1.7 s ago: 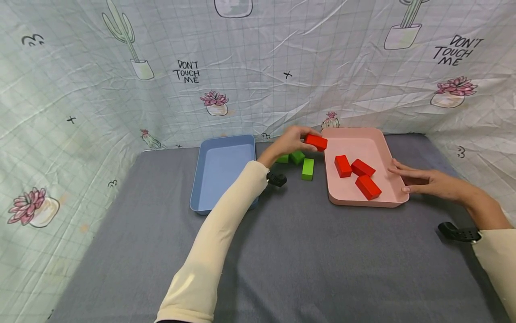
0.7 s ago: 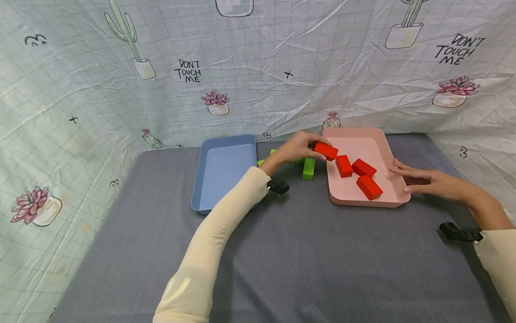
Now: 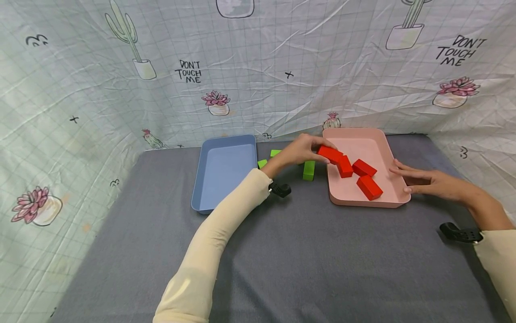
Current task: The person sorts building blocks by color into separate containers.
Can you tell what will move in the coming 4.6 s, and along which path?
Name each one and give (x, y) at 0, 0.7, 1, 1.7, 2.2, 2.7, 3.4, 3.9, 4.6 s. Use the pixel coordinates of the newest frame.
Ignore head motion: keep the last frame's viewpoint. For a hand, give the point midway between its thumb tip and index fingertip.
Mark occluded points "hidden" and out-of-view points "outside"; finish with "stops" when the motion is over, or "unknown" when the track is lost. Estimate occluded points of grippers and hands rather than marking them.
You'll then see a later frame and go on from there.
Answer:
red block: (330, 154) (333, 160) (336, 163) (340, 168) (342, 170) (344, 171) (346, 172) (349, 179) (350, 181)
left hand: (331, 157) (335, 162) (337, 165) (341, 171) (342, 172) (346, 175) (347, 174) (349, 180) (350, 182)

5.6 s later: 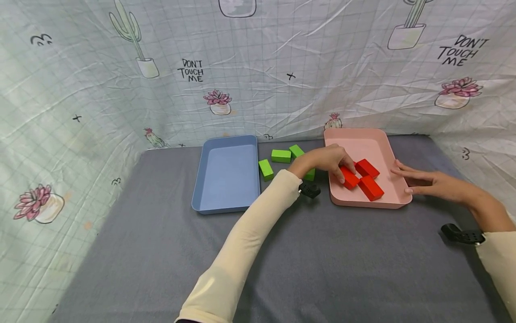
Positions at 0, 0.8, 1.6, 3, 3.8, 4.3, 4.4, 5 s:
left hand: (350, 179) (354, 180) (352, 178) (357, 174) (341, 173) (322, 167) (318, 165) (288, 166)

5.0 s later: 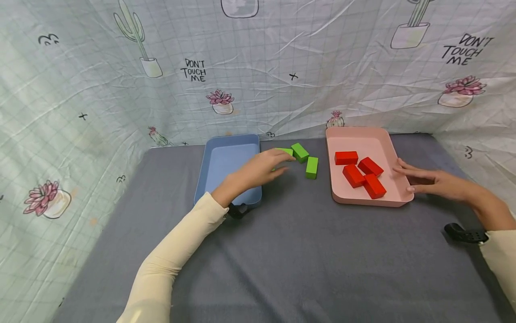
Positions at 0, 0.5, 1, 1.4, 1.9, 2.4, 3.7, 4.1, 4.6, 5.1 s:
left hand: (289, 166) (260, 169) (241, 169) (232, 171) (220, 171) (206, 171) (198, 173) (196, 175) (198, 178) (198, 183)
right hand: (399, 179) (398, 178) (399, 180) (401, 173) (389, 179) (369, 185) (338, 180) (327, 176) (314, 168) (305, 166)

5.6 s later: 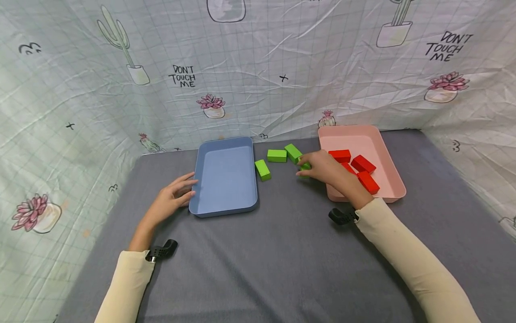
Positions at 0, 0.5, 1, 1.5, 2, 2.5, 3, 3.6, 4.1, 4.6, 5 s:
green block: (306, 166) (295, 176) (294, 176) (294, 181) (295, 181) (295, 180) (294, 179) (288, 178) (280, 178) (272, 177) (264, 179)
right hand: (295, 172) (291, 178) (291, 177) (291, 183) (292, 183) (292, 182) (290, 180) (286, 180) (279, 180) (270, 179) (261, 181)

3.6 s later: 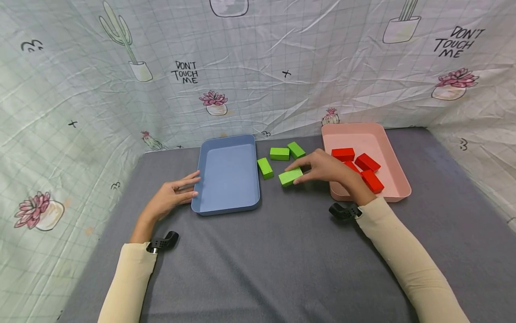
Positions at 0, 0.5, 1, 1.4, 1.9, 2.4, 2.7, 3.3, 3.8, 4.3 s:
green block: (290, 177) (282, 177) (274, 176) (266, 177) (255, 180) (244, 185) (241, 183) (234, 182) (232, 185) (229, 185)
right hand: (289, 179) (281, 179) (272, 178) (263, 180) (252, 182) (241, 186) (238, 185) (232, 182) (229, 185) (225, 186)

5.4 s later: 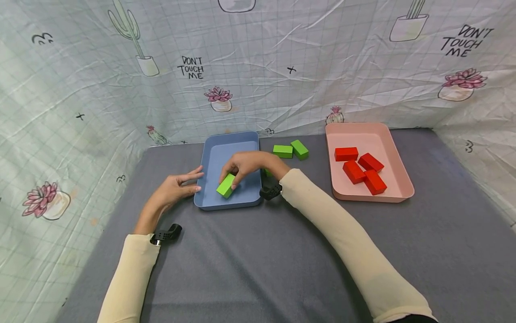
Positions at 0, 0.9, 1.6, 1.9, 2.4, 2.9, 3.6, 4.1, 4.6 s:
right hand: (223, 186) (227, 180) (246, 168) (255, 166) (264, 161) (277, 150) (288, 148) (293, 149) (294, 148)

